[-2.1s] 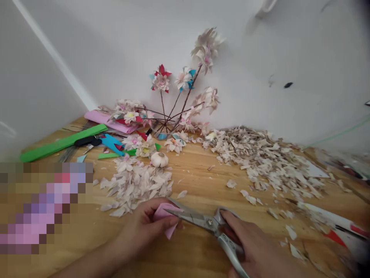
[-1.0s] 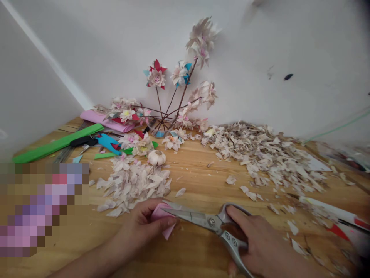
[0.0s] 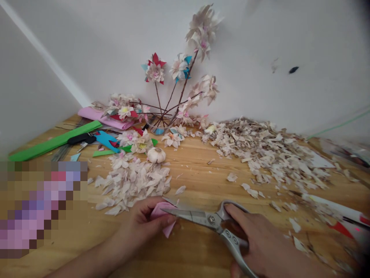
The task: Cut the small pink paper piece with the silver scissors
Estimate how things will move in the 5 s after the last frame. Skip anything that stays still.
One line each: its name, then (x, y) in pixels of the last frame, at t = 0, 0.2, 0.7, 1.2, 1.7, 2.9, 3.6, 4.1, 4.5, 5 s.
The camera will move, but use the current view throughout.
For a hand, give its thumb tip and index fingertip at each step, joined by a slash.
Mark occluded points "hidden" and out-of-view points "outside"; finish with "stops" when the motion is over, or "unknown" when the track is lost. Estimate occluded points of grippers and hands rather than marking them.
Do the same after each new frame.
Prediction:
left hand: (178, 218)/(177, 220) (178, 217)/(176, 220) (179, 218)/(175, 224) (176, 217)/(177, 217) (177, 216)/(176, 219) (176, 215)/(177, 214) stops
right hand: (229, 276)/(225, 228) (229, 276)/(229, 230) (230, 270)/(230, 232) (232, 272)/(228, 227) (231, 274)/(227, 228) (232, 265)/(230, 228) (230, 263)/(230, 229) (232, 252)/(231, 229) (229, 258)/(229, 227) (231, 263)/(230, 229)

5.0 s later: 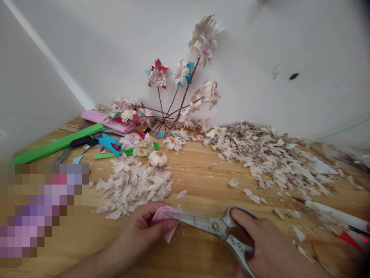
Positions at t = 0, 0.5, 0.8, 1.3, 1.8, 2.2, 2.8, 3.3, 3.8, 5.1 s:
right hand: (234, 273)/(233, 236) (235, 276)/(233, 237) (236, 263)/(232, 237) (241, 275)/(233, 236) outside/(230, 234) (233, 271)/(230, 235) (236, 269)/(231, 235) (233, 271)/(231, 236) (234, 270)/(235, 238) (236, 270)/(230, 233)

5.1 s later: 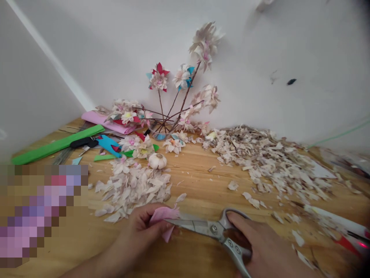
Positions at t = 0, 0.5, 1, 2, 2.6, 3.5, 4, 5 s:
left hand: (177, 223)/(178, 223) (176, 221)/(177, 223) (178, 220)/(178, 225) (179, 222)/(178, 224) (177, 220)/(176, 227) (178, 221)/(172, 234) (177, 221)/(174, 230) (175, 220)/(173, 230)
right hand: (235, 275)/(229, 238) (233, 277)/(232, 242) (233, 265)/(231, 240) (230, 271)/(231, 242) (229, 274)/(228, 240) outside/(231, 240) outside/(228, 241) outside/(229, 240)

